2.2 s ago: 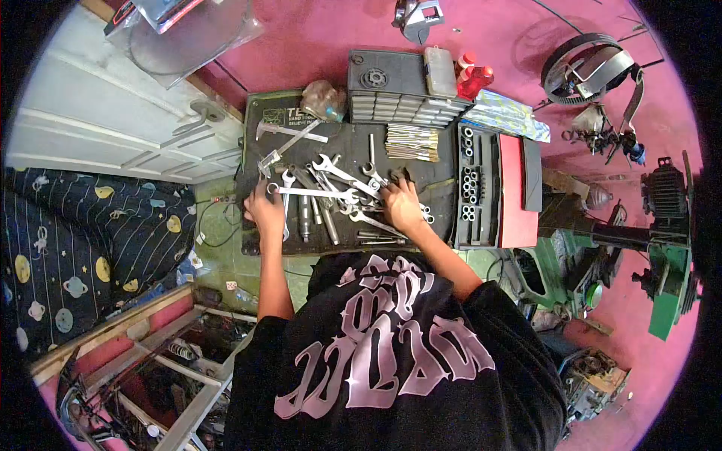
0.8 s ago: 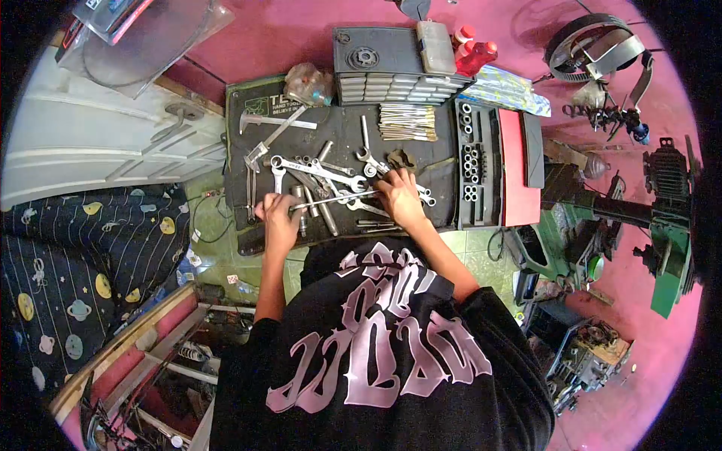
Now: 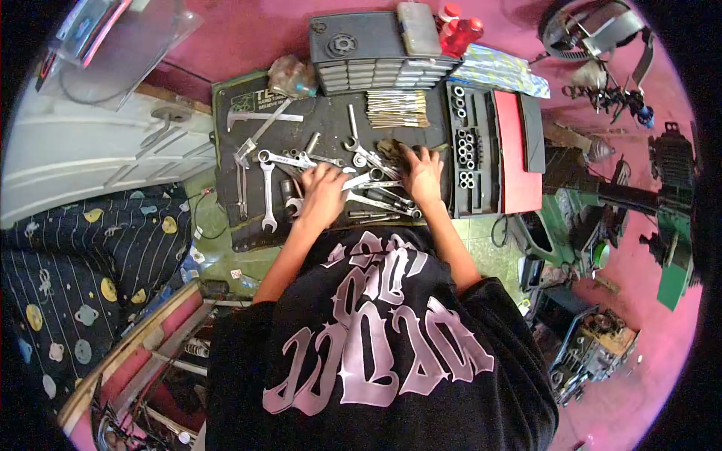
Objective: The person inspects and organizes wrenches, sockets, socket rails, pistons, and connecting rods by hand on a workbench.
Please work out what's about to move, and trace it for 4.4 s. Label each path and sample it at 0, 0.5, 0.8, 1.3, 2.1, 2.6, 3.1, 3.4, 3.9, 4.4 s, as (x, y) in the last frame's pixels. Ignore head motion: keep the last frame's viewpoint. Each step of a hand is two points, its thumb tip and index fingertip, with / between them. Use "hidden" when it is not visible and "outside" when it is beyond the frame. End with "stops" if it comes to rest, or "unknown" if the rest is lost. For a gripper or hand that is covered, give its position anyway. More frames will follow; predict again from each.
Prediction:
large silver combination wrench: (343, 187) (356, 175) (355, 170) (345, 159) (338, 158) (341, 166) (324, 183) (308, 198) (307, 220) (304, 226)
small dirty brown rag: (391, 151) (410, 156) (412, 158) (407, 154) (408, 169) (409, 167) (397, 166) (373, 172) (270, 228) (321, 208)
left hand: (345, 191)/(349, 177) (378, 170)/(385, 166) (380, 157)/(387, 155) (350, 92)/(348, 92) (325, 117)/(339, 111) (314, 133)/(320, 125) (290, 168)/(288, 158) (273, 198)/(270, 193) (282, 240)/(272, 224) (283, 246)/(277, 230)
right hand: (406, 170)/(404, 144) (421, 173)/(420, 160) (420, 176)/(422, 163) (416, 169)/(419, 158) (416, 182)/(419, 173) (418, 182)/(419, 173) (407, 178)/(410, 169) (386, 184)/(387, 172) (290, 236)/(277, 224) (329, 226)/(325, 216)

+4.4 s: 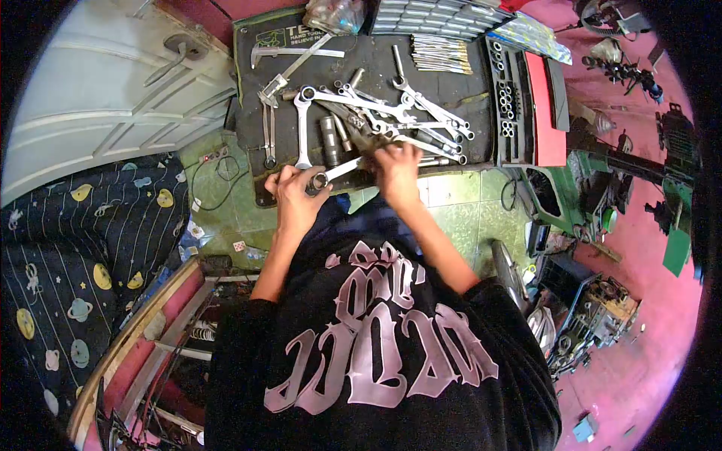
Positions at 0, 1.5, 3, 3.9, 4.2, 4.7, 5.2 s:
small dirty brown rag: (370, 147) (329, 170) (379, 145) (395, 145) (386, 148) (368, 157) (372, 142)
left hand: (328, 190)/(322, 171) (328, 192)/(319, 173) (323, 195)/(317, 177) (319, 192)/(315, 167) (320, 183)/(315, 164) (322, 171)/(316, 162) (315, 173)/(313, 159)
right hand: (380, 167)/(375, 155) (343, 192)/(332, 179) (387, 164)/(379, 150) (405, 167)/(398, 152) (393, 175)/(386, 159) (374, 168)/(363, 152) (380, 156)/(369, 142)

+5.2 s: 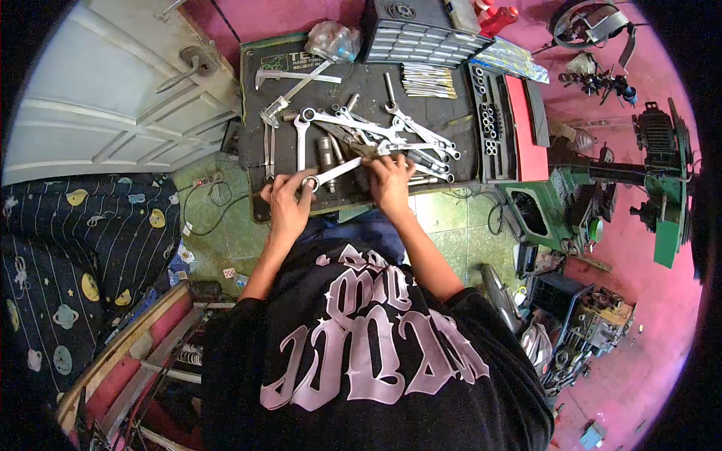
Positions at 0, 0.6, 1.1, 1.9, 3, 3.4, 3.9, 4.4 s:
small dirty brown rag: (367, 160) (360, 158) (326, 173) (364, 156) (327, 176) (371, 152) (388, 156) (379, 159)
left hand: (314, 187)/(312, 174) (318, 195)/(311, 178) (319, 194)/(311, 176) (323, 195)/(316, 177) (323, 197)/(316, 179) (327, 200)/(319, 181) (327, 203)/(319, 184) (338, 196)/(327, 174)
right hand: (373, 174)/(364, 160) (373, 172)/(367, 160) (341, 200)/(326, 189) (377, 171)/(369, 160) (339, 201)/(327, 190) (378, 167)/(372, 157) (395, 164)/(389, 154) (379, 174)/(375, 155)

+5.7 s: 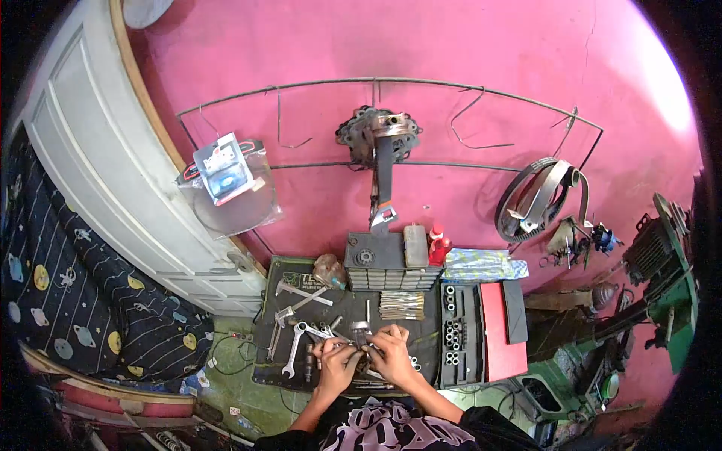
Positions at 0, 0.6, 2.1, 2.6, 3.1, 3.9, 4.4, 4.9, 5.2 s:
large silver combination wrench: (361, 341) (413, 316) (487, 185) (461, 181) (453, 179) (453, 184) (450, 189) stops
small dirty brown rag: (359, 359) (394, 346) (490, 228) (466, 222) (453, 216) (453, 213) (444, 221) (414, 284) (367, 367)
left hand: (361, 356)/(358, 351) (410, 345)/(404, 340) (502, 224)/(498, 220) (472, 214)/(472, 211) (462, 210)/(459, 207) (462, 208)/(456, 202) (451, 216)/(446, 200) (423, 280)/(416, 268) (371, 375)/(367, 370)
right hand: (364, 349)/(367, 341) (414, 335)/(419, 321) (505, 204)/(508, 186) (481, 196)/(482, 181) (473, 191)/(474, 179) (475, 199)/(474, 188) (478, 245)/(475, 233) (472, 295)/(469, 287) (460, 360)/(457, 354)

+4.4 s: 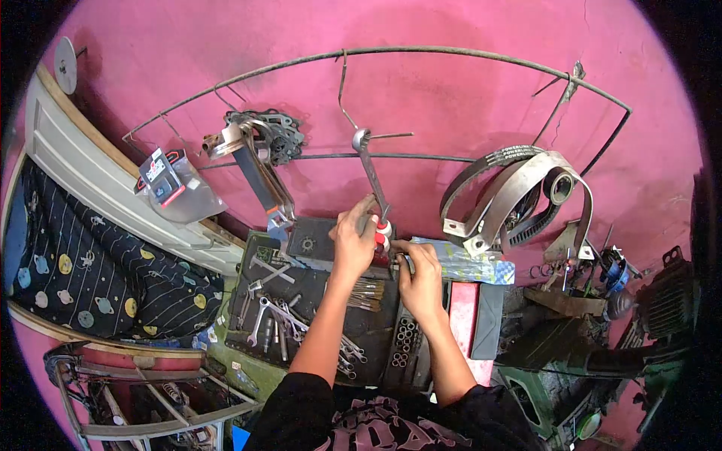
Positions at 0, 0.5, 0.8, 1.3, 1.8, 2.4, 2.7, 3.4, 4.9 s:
silver combination wrench: (289, 318) (289, 318) (289, 318) (289, 318) (289, 318) (281, 316) (268, 317) (285, 327) (288, 330)
small dirty brown rag: (363, 223) (324, 290) (304, 352) (302, 344) (311, 337) (296, 329) (260, 315) (308, 334) (310, 331)
left hand: (374, 218)/(372, 196) (335, 288)/(330, 273) (305, 361)/(304, 355) (294, 363)/(294, 352) (257, 321)/(255, 306) (262, 311)/(263, 300) (256, 318)/(257, 307) (259, 329)/(257, 317) (262, 332)/(260, 321)
right hand: (403, 258)/(397, 244) (394, 313)/(392, 304) (389, 371)/(389, 363) (357, 374)/(360, 365) (309, 344)/(310, 339) (305, 338)/(302, 329) (268, 323)/(264, 315) (313, 338)/(310, 329) (315, 338)/(310, 327)

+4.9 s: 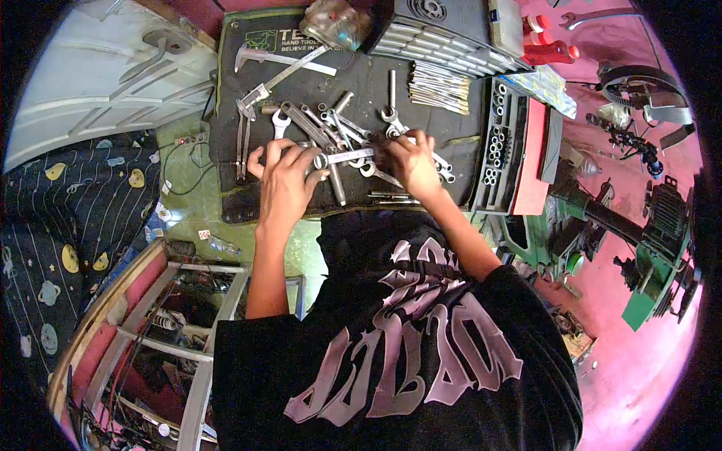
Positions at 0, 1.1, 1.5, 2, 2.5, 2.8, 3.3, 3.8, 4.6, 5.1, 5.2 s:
silver combination wrench: (358, 154) (348, 159) (350, 155) (348, 153) (352, 156) (354, 155) (352, 159) (377, 157) (455, 162) (565, 131) (610, 130)
small dirty brown rag: (384, 150) (327, 160) (384, 149) (360, 156) (331, 159) (384, 149) (345, 158) (390, 138) (486, 134) (539, 158) (563, 163)
left hand: (324, 172)/(316, 152) (312, 169)/(313, 148) (308, 177)/(309, 153) (312, 173)/(312, 148) (316, 171)/(321, 147) (312, 177)/(313, 154) (314, 179)/(315, 155) (347, 182)/(341, 156) (461, 177)/(463, 144) (542, 167)/(542, 156) (570, 165)/(569, 155)
right hand: (394, 158)/(385, 143) (343, 171)/(333, 160) (395, 156)/(387, 141) (375, 161)/(364, 151) (348, 175)/(336, 162) (397, 157)/(387, 144) (360, 167)/(349, 157) (399, 155)/(389, 137) (467, 177)/(470, 164) (595, 157)/(604, 143) (617, 151)/(625, 137)

